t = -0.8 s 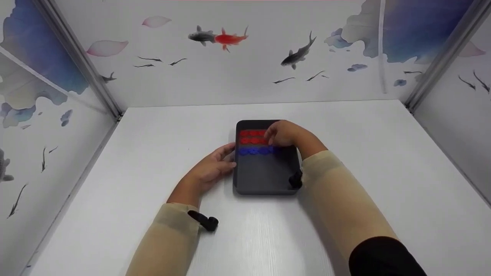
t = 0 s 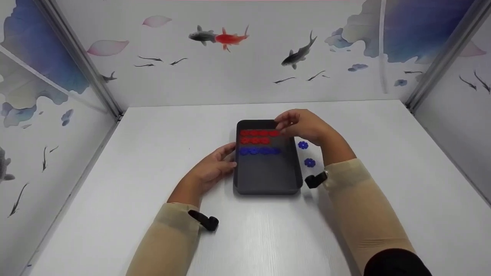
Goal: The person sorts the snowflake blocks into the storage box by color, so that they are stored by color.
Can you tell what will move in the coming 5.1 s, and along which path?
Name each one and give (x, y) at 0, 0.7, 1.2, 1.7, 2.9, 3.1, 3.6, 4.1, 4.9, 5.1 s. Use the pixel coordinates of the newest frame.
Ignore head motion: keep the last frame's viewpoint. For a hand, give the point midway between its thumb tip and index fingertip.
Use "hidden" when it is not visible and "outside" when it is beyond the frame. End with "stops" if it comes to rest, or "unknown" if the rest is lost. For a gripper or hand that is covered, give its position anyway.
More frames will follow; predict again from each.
blue snowflake block: (303, 145) (303, 145) (302, 144) (304, 146) (284, 135) (273, 135) (246, 136) (242, 152) (243, 161) (243, 161)
right hand: (282, 129) (303, 133) (306, 144) (305, 146) (290, 132) (279, 134) (251, 134) (247, 148) (248, 150) (248, 141)

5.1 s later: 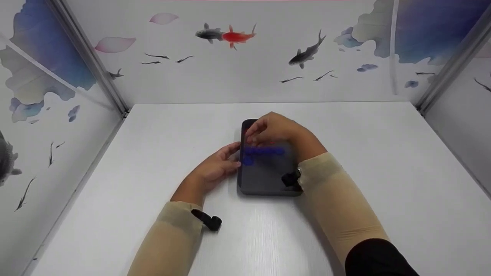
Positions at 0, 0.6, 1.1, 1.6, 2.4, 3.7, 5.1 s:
blue snowflake block: (315, 164) (315, 164) (315, 164) (315, 164) (315, 163) (271, 142) (258, 160)
right hand: (253, 141) (296, 137) (317, 149) (319, 160) (318, 163) (275, 139) (265, 149)

